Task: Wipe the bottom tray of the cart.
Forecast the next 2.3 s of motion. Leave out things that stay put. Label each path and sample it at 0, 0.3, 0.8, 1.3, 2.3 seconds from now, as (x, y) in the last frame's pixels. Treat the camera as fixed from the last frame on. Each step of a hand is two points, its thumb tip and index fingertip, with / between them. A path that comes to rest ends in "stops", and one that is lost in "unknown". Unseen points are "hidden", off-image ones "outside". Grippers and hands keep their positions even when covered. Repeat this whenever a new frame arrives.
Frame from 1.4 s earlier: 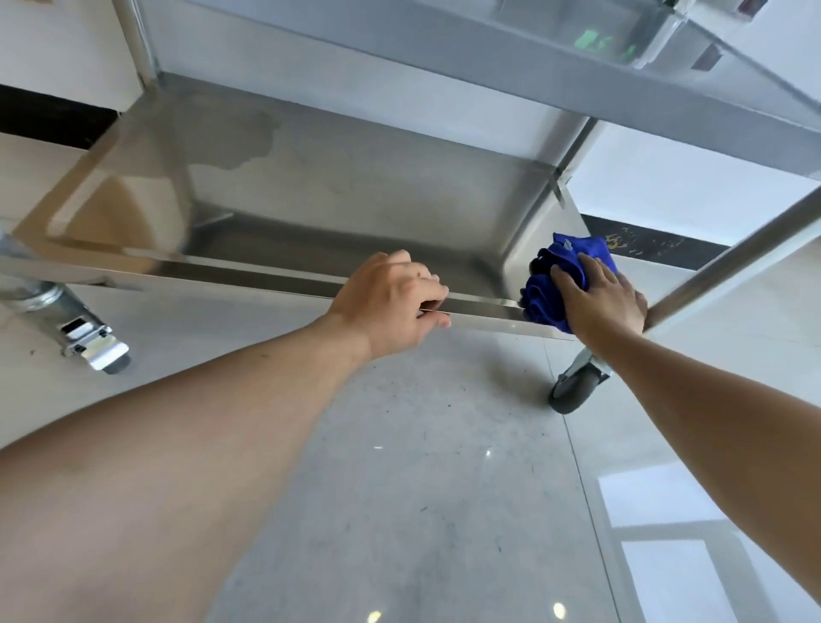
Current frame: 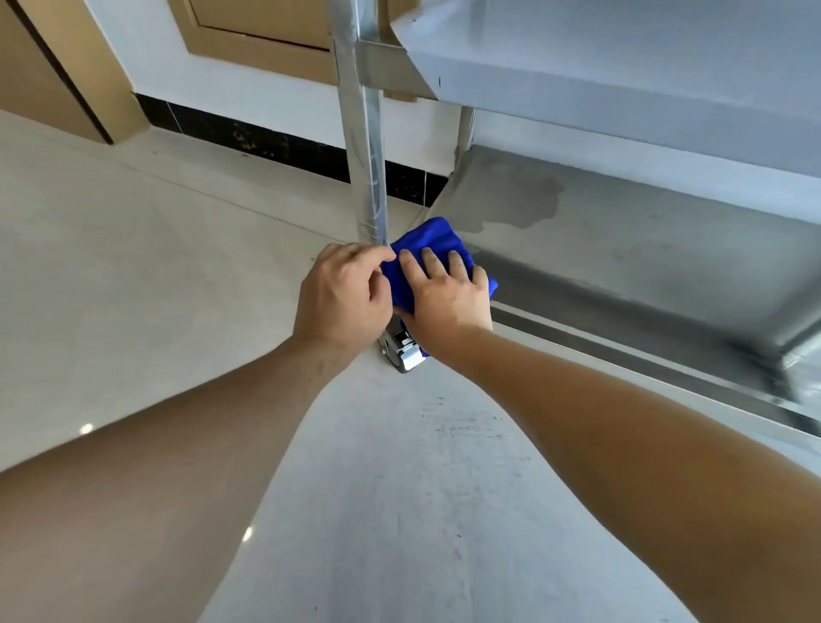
blue cleaning cloth: (434, 257) (430, 285) outside hidden hidden
right hand: (396, 301)/(409, 250) (450, 333)/(423, 294) (672, 25)/outside unknown

